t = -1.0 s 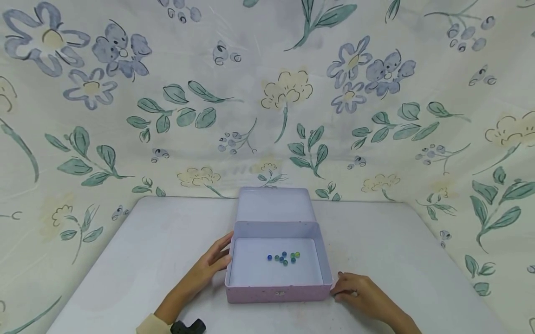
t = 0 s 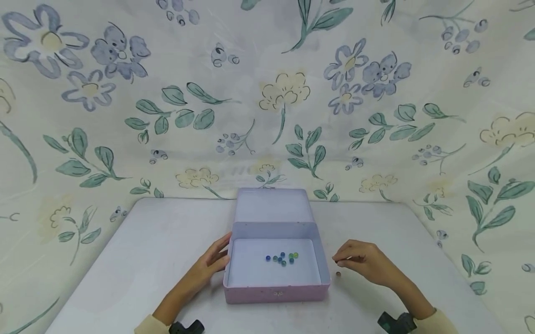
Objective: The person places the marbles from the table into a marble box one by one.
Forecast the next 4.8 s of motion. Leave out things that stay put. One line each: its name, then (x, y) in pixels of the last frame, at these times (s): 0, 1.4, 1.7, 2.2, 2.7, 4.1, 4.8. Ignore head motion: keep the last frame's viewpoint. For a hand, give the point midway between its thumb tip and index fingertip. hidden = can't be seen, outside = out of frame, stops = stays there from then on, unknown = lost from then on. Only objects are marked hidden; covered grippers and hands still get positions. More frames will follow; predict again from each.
blue glass marble: (335, 260) (274, 236) (270, 240) (269, 247) (270, 254) (278, 253) (278, 253)
right hand: (321, 261) (261, 236) (257, 240) (256, 248) (257, 254) (273, 232) (314, 245)

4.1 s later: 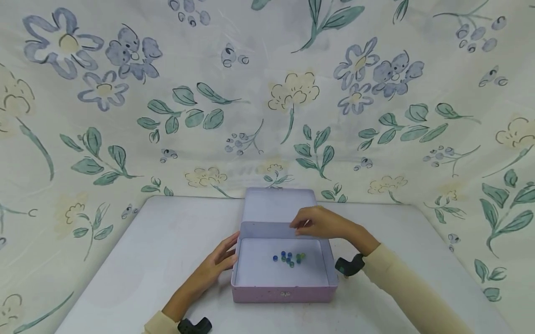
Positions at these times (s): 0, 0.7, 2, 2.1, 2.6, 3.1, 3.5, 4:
dark olive glass marble: (347, 276) (347, 276) (343, 277) (342, 277) (342, 277) (344, 272) (346, 256) (330, 242)
right hand: (280, 232) (322, 246) (328, 277) (329, 277) (328, 277) (331, 273) (331, 258) (314, 242)

